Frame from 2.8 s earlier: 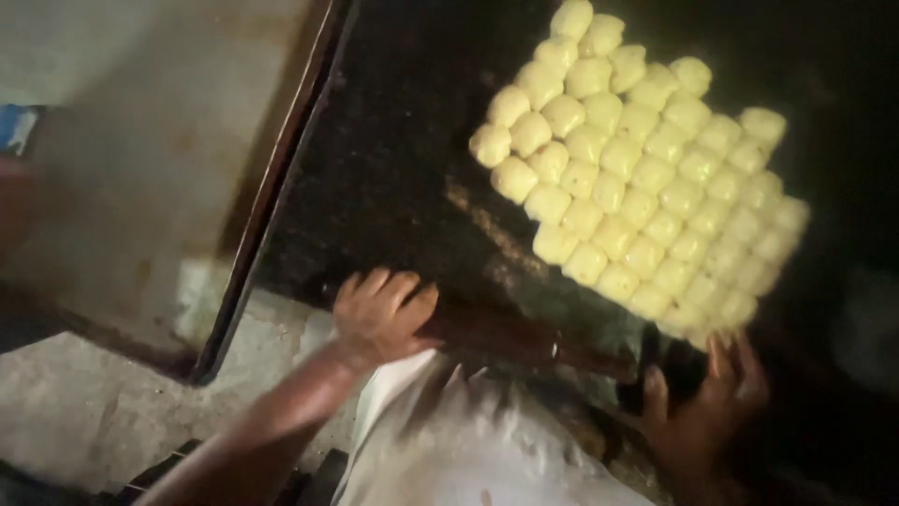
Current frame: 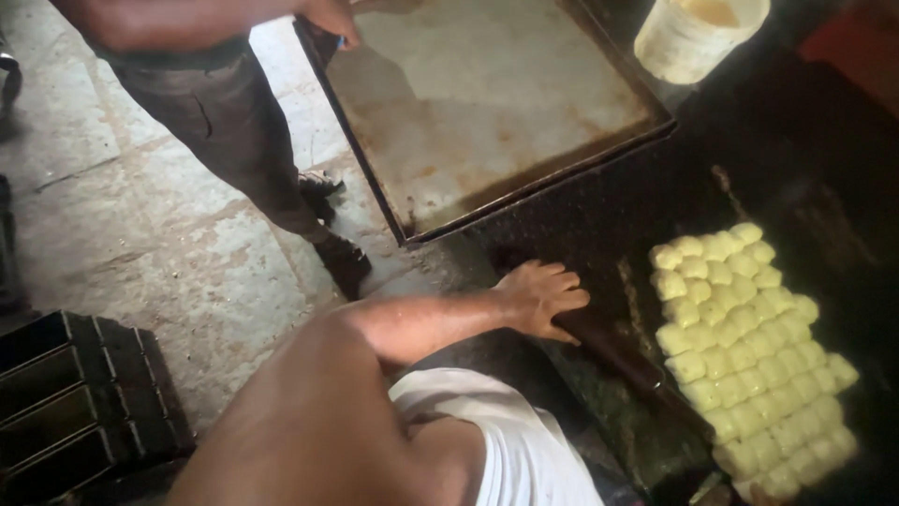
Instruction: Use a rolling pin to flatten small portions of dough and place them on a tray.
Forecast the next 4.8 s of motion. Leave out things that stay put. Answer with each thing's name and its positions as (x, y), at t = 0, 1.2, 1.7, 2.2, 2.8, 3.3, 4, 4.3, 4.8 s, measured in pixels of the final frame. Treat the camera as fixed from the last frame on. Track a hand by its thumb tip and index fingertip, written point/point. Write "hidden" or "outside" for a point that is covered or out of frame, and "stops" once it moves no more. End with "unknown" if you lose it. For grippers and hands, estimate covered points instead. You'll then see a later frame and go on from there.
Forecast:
dark wooden rolling pin: (604, 344) (625, 342) (658, 312) (688, 334) (679, 373) (619, 394) (483, 163) (498, 180) (552, 188)
pale yellow dough portion: hidden hidden (687, 400) (663, 427) (648, 389) (677, 425) (520, 231) (550, 175) (550, 175)
left hand: (573, 344)/(584, 300) (594, 349)/(602, 299) (607, 325)/(604, 268) (636, 342)/(637, 288) (663, 346)/(667, 315) (576, 364)/(627, 356) (471, 225)/(457, 202) (485, 243)/(479, 209) (525, 239)/(529, 204)
right hand: (716, 462)/(754, 467) (700, 481)/(709, 472) (685, 409)/(698, 402) (619, 433)/(664, 425) (746, 444)/(743, 442) (684, 437)/(701, 435) (536, 282)/(543, 268) (641, 368)/(649, 355) (717, 485)/(739, 476)

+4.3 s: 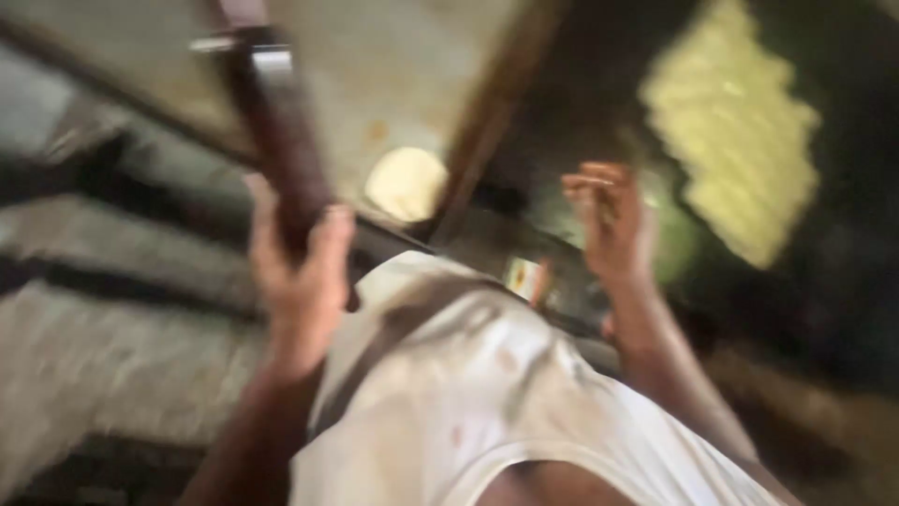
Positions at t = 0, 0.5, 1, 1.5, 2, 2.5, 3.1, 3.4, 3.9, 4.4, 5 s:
dark wooden rolling pin: (284, 138) (335, 99) (540, 138) (583, 208) (472, 242) (386, 212) (407, 145) (454, 143) (529, 180) (464, 237) (358, 195)
pale yellow dough portion: hidden (731, 223) (607, 226) (598, 212) (610, 238) (372, 38) (305, 51) stops
pale yellow dough portion: hidden hidden hidden hidden hidden hidden (675, 238) (570, 223) (519, 211) (537, 207) outside
left hand: (341, 212)/(305, 176) (378, 173)/(345, 133) (511, 171)/(508, 114) (559, 193)/(567, 136) (412, 272)/(428, 209) (342, 251)/(327, 185) (357, 177)/(334, 109) (399, 181)/(381, 109) (484, 181)/(480, 131) (421, 222)/(464, 198) (294, 231)/(281, 146)
right hand: (599, 187)/(599, 169) (730, 234)/(747, 213) (562, 268)/(597, 218) (700, 223)/(703, 218) (637, 253)/(634, 229) (472, 97)/(444, 92) (654, 244)/(659, 221) (536, 256)/(585, 208) (630, 202)/(634, 197) (559, 215)/(569, 193) (421, 55)/(407, 40)

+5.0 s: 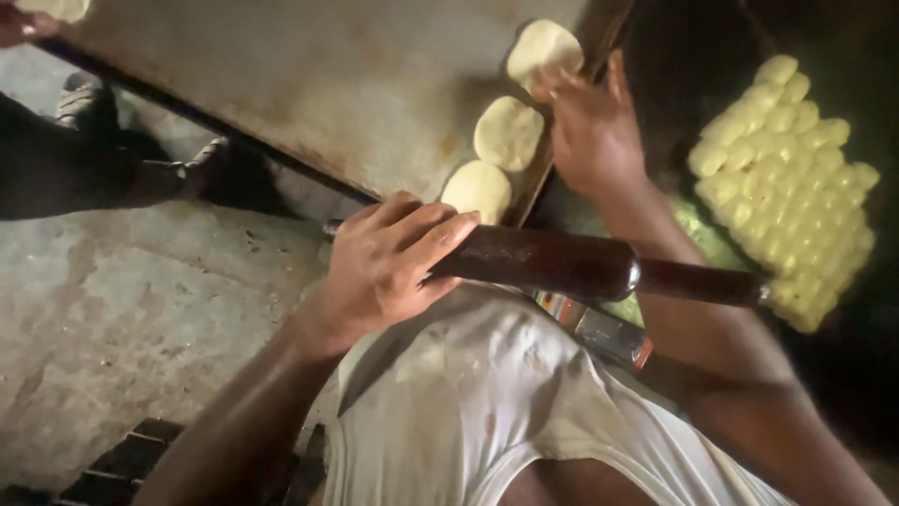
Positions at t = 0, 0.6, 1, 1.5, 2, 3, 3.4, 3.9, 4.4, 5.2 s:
dark wooden rolling pin: (531, 261) (631, 218) (682, 205) (676, 246) (593, 302) (569, 201) (642, 239) (660, 237) (593, 316) (553, 223)
pale yellow dough portion: hidden (814, 318) (688, 286) (669, 276) (696, 299) outside stops
pale yellow dough portion: hidden hidden hidden hidden hidden (793, 309) (699, 291) (648, 273) (683, 286) hidden
left hand: (453, 281)/(473, 215) (560, 239)/(575, 187) (617, 235)/(650, 180) (636, 246)/(650, 191) (519, 303)/(564, 257) (507, 209)/(519, 165) (567, 250)/(597, 196) (633, 234)/(644, 185) (544, 285)/(599, 267) (478, 233)/(497, 182)
right hand: (568, 107)/(557, 92) (800, 326)/(811, 308) (635, 318)/(677, 276) (793, 264)/(791, 258) (690, 269)/(702, 263) (780, 313)/(796, 302) (653, 309)/(703, 271) (775, 288)/(766, 293) (694, 293)/(704, 282) (730, 195)/(714, 188)

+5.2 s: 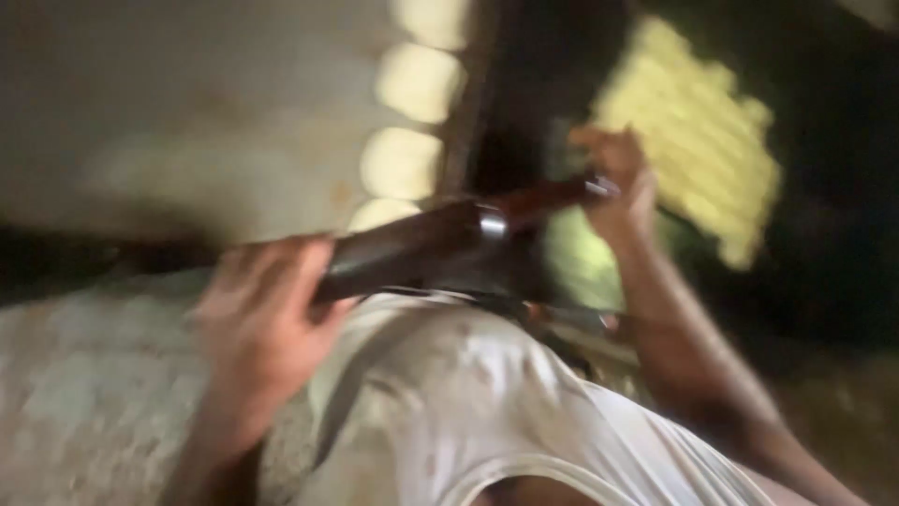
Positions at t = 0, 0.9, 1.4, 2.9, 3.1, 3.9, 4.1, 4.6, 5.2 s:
dark wooden rolling pin: (410, 250) (447, 250) (431, 237) (73, 313) (63, 261) (277, 234) (311, 224) (432, 254) (374, 325)
pale yellow dough portion: (737, 253) (571, 264) (495, 289) hidden hidden hidden hidden hidden hidden
pale yellow dough portion: hidden hidden hidden hidden hidden (523, 224) (481, 255) (446, 273) (470, 255)
left hand: (347, 281)/(330, 236) (386, 294)/(378, 236) (380, 274)/(375, 223) (55, 357)/outside (53, 320)/outside (239, 280)/(167, 229) (278, 273)/(224, 217) (378, 265)/(375, 207) (321, 304)/(351, 281)
right hand: (611, 148)/(596, 146) (577, 276)/(578, 236) (496, 337)/(502, 302) unknown

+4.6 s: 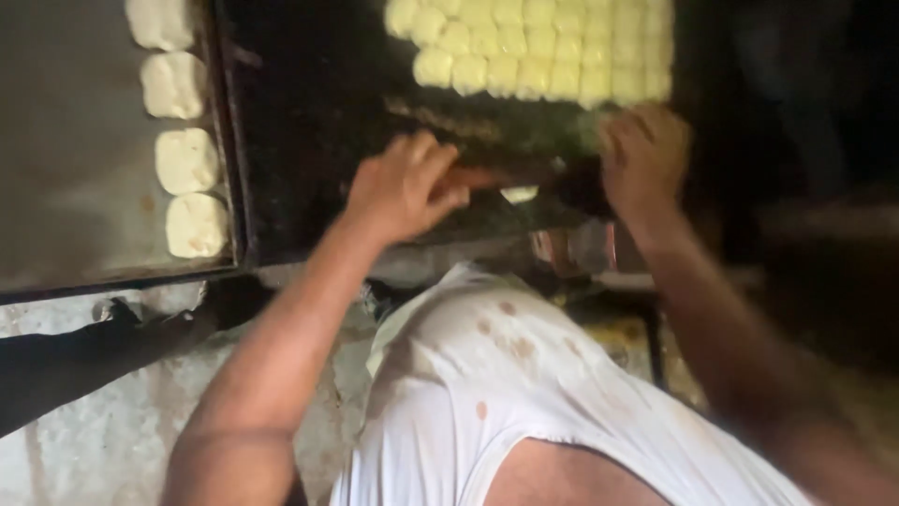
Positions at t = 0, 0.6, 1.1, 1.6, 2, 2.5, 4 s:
dark wooden rolling pin: (503, 176) (471, 236) (307, 260) (280, 255) (311, 193) (387, 106) (303, 301)
pale yellow dough portion: (520, 188) (538, 163) (108, 177) (80, 245) (151, 152) stops
pale yellow dough portion: hidden hidden hidden hidden (532, 68) (504, 153) (47, 239)
left hand: (456, 197)/(445, 142) (418, 231)/(444, 197) (283, 317)/(212, 269) (264, 321)/(200, 279) (288, 247)/(229, 209) (357, 173)/(315, 112) (287, 346)/(225, 304)
right hand: (605, 128)/(606, 126) (560, 164)/(568, 153) (273, 145)/(233, 117) (232, 185)/(197, 177) (554, 83)/(550, 54) (513, 210)/(524, 144) (254, 197)/(218, 196)

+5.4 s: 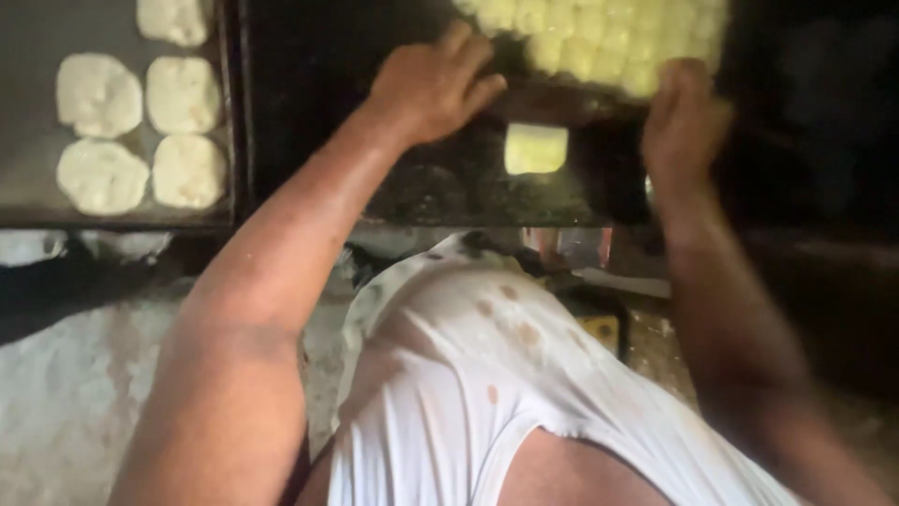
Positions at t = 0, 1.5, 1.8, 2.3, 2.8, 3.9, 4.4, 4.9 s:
dark wooden rolling pin: (548, 101) (379, 139) (454, 112) (545, 129) (490, 216) (386, 101) (542, 62) (596, 84)
pale yellow dough portion: hidden (635, 87) (583, 156) (543, 155) (550, 157) hidden outside hidden
pale yellow dough portion: hidden hidden hidden hidden hidden (684, 111) (609, 148) (588, 141)
left hand: (494, 102)/(473, 66) (338, 190)/(297, 137) (425, 163)/(394, 95) (505, 128)/(494, 78) (446, 235)/(471, 175) (365, 170)/(308, 114) (499, 129)/(476, 57) (542, 116)/(528, 63)
right hand: (658, 87)/(659, 95) (652, 107)/(656, 83) (571, 176)/(590, 132) (663, 120)/(662, 115) (576, 155)/(578, 136) (690, 129)/(681, 108) (574, 202)/(602, 135) (702, 101)/(698, 106)

